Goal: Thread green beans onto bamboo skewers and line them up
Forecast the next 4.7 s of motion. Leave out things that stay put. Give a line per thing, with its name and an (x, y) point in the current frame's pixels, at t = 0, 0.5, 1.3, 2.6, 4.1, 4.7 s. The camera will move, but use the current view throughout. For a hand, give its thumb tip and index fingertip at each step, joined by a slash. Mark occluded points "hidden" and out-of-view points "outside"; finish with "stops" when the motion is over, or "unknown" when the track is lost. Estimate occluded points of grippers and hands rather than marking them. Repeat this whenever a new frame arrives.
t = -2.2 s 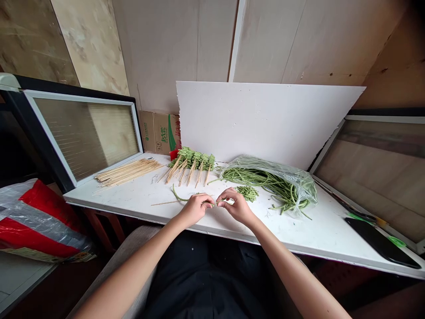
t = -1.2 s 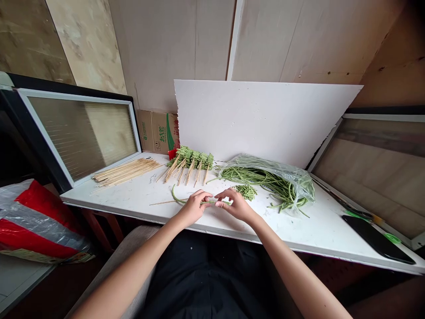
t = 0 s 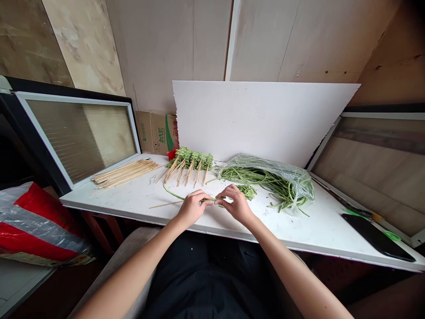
long green bean: (186, 199) (191, 196) (184, 201) (184, 200) (186, 201) (200, 200)
right hand: (214, 201)/(216, 199) (213, 204)/(215, 205) (226, 197)/(223, 196) (235, 199)/(236, 201) (226, 194)/(225, 197) (216, 199)/(215, 198)

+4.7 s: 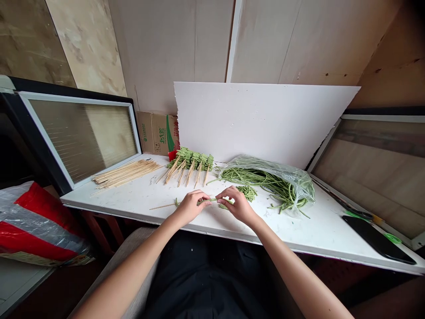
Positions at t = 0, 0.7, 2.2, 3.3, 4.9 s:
long green bean: (201, 201) (200, 201) (199, 199) (203, 202) (191, 193)
left hand: (212, 202)/(211, 201) (211, 203)/(216, 205) (204, 198)/(213, 194) (208, 203)/(214, 207) (198, 194)/(203, 193)
right hand: (217, 200)/(216, 200) (216, 201)/(215, 203) (228, 188)/(226, 189) (214, 202)/(213, 205) (229, 192)/(229, 197)

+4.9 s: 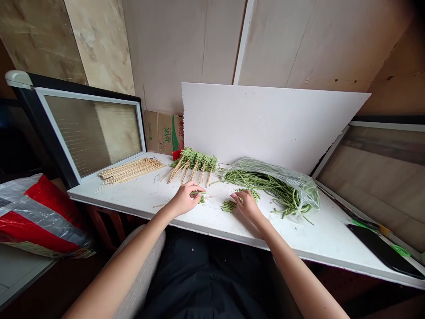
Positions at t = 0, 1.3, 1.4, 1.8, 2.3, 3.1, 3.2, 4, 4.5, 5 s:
long green bean: (195, 193) (205, 205) (204, 205) (204, 205) (205, 205) (205, 206) (205, 206) (197, 196) (192, 192) (209, 202)
left hand: (202, 194)/(207, 193) (208, 205)/(216, 209) (208, 207)/(216, 211) (217, 206)/(218, 207) (218, 208)/(219, 208) (218, 209)/(219, 209) (218, 209)/(218, 209) (205, 195)/(208, 191) (199, 190)/(203, 181) (211, 204)/(211, 179)
right hand: (233, 194)/(231, 199) (218, 204)/(217, 207) (219, 202)/(219, 206) (234, 194)/(234, 196) (235, 199)/(233, 200) (237, 200)/(231, 200) (235, 201)/(230, 201) (226, 226)/(226, 226) (228, 212)/(228, 212) (218, 207)/(214, 198)

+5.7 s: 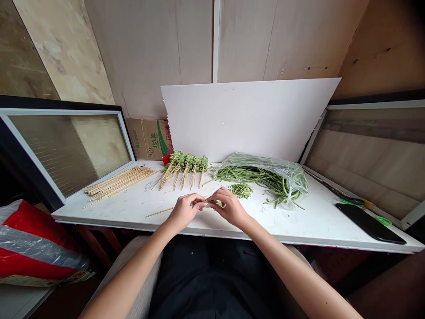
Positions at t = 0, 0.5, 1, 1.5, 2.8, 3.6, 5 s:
long green bean: (201, 203) (203, 205) (204, 211) (197, 213) (202, 208) (197, 210) hidden
left hand: (206, 203)/(206, 202) (205, 207)/(207, 213) (208, 210)/(207, 218) (205, 201)/(204, 204) (206, 208)/(207, 207) (206, 207)/(204, 208) (197, 206)/(195, 202)
right hand: (209, 205)/(206, 201) (214, 205)/(206, 208) (211, 204)/(209, 208) (227, 196)/(229, 198) (209, 206)/(207, 207) (218, 197)/(219, 198) (214, 199)/(211, 198)

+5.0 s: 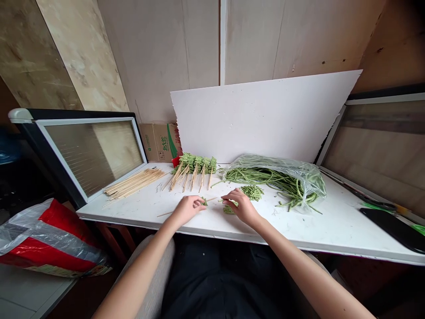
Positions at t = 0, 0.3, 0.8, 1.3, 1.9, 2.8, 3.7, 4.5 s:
bamboo skewer with bean pieces: (187, 207) (188, 206) (196, 198) (203, 198) stops
short green bean piece: (224, 199) (229, 194) (235, 188) (235, 190) (235, 190) (235, 191) (235, 190) (232, 193)
left hand: (206, 208)/(205, 204) (188, 206)/(188, 207) (189, 200)/(192, 201) (195, 203)/(199, 203) (194, 204)/(200, 203) (195, 203)/(199, 203) (195, 203)/(200, 203) (193, 206)/(198, 205)
right hand: (224, 201)/(220, 200) (230, 195)/(227, 195) (236, 188)/(234, 190) (238, 187)/(233, 190) (237, 190)/(234, 188) (236, 191)/(234, 187) (236, 190)/(234, 187) (234, 191)/(232, 192)

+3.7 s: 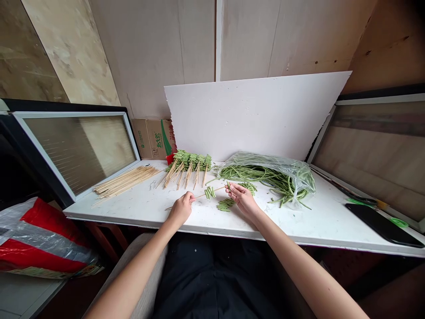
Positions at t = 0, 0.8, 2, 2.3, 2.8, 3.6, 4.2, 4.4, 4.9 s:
short green bean piece: (229, 187) (226, 189) (230, 186) (229, 187) (228, 186) (220, 193) (219, 196) (220, 196) (219, 190)
right hand: (230, 187)/(228, 184) (228, 188)/(226, 189) (232, 185)/(229, 187) (230, 186)/(228, 188) (228, 187)/(228, 188) (220, 195)/(219, 193) (221, 196)/(220, 194) (222, 194)/(221, 186) (220, 195)/(220, 186)

